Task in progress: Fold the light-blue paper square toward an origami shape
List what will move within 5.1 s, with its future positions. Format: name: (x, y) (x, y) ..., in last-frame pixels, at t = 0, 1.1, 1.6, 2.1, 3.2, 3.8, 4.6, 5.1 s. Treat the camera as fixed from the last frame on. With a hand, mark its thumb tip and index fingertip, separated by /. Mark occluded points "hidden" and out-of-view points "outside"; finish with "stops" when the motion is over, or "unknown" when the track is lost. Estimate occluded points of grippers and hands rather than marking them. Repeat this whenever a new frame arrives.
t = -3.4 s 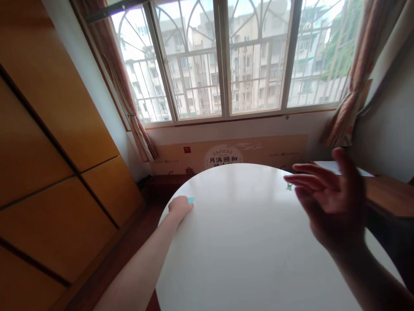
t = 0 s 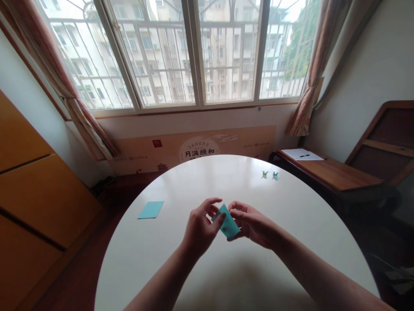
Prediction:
light-blue paper square: (227, 222) (233, 219) (238, 218) (239, 222) (241, 221) stops
left hand: (223, 214)/(223, 202) (227, 214)/(228, 216) (229, 224)/(228, 216) (228, 224)/(229, 220) (231, 225)/(232, 221) stops
right hand: (229, 212)/(229, 215) (229, 214)/(227, 216) (235, 218)/(233, 216) (232, 223)/(232, 225) (233, 224)/(236, 229) stops

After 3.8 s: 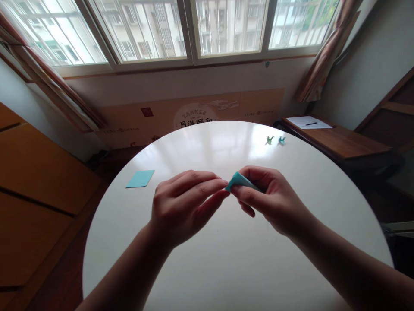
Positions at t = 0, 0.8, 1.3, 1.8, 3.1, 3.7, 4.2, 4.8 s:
light-blue paper square: (241, 184) (242, 185) (242, 185) (243, 182) (237, 195) (227, 186) (230, 197) (238, 176)
left hand: (227, 191)/(230, 188) (229, 191)/(229, 189) (228, 191)/(229, 187) (234, 189)/(231, 186) (228, 189)/(226, 193) (215, 177)/(211, 183) (219, 186)/(213, 189) (230, 185)/(227, 187)
right hand: (230, 190)/(235, 197) (229, 190)/(234, 196) (228, 190)/(235, 197) (230, 183)/(234, 192) (234, 176)/(235, 181) (238, 185)/(224, 163) (230, 198)/(224, 197) (229, 181)/(225, 169)

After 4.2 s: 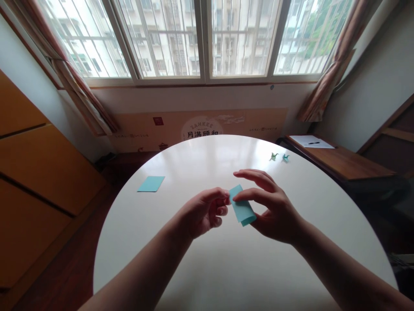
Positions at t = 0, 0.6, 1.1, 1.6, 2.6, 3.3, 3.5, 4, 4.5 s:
light-blue paper square: (241, 205) (249, 187) (249, 204) (244, 201) (247, 206) (251, 211) stops
left hand: (231, 194)/(225, 197) (242, 194)/(238, 196) (245, 208)/(241, 210) (244, 203)/(239, 207) (235, 197)/(236, 191) (237, 202)/(240, 202) stops
right hand: (241, 206)/(237, 204) (241, 191)/(237, 179) (245, 186)/(246, 191) (242, 190)/(239, 189) (240, 195)/(241, 201) (239, 199)/(239, 205) stops

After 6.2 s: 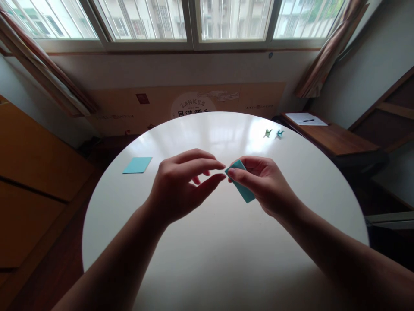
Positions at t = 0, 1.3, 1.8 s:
light-blue paper square: (241, 181) (232, 180) (230, 177)
right hand: (226, 172)/(228, 179) (230, 162)/(231, 166) (227, 162)/(228, 167)

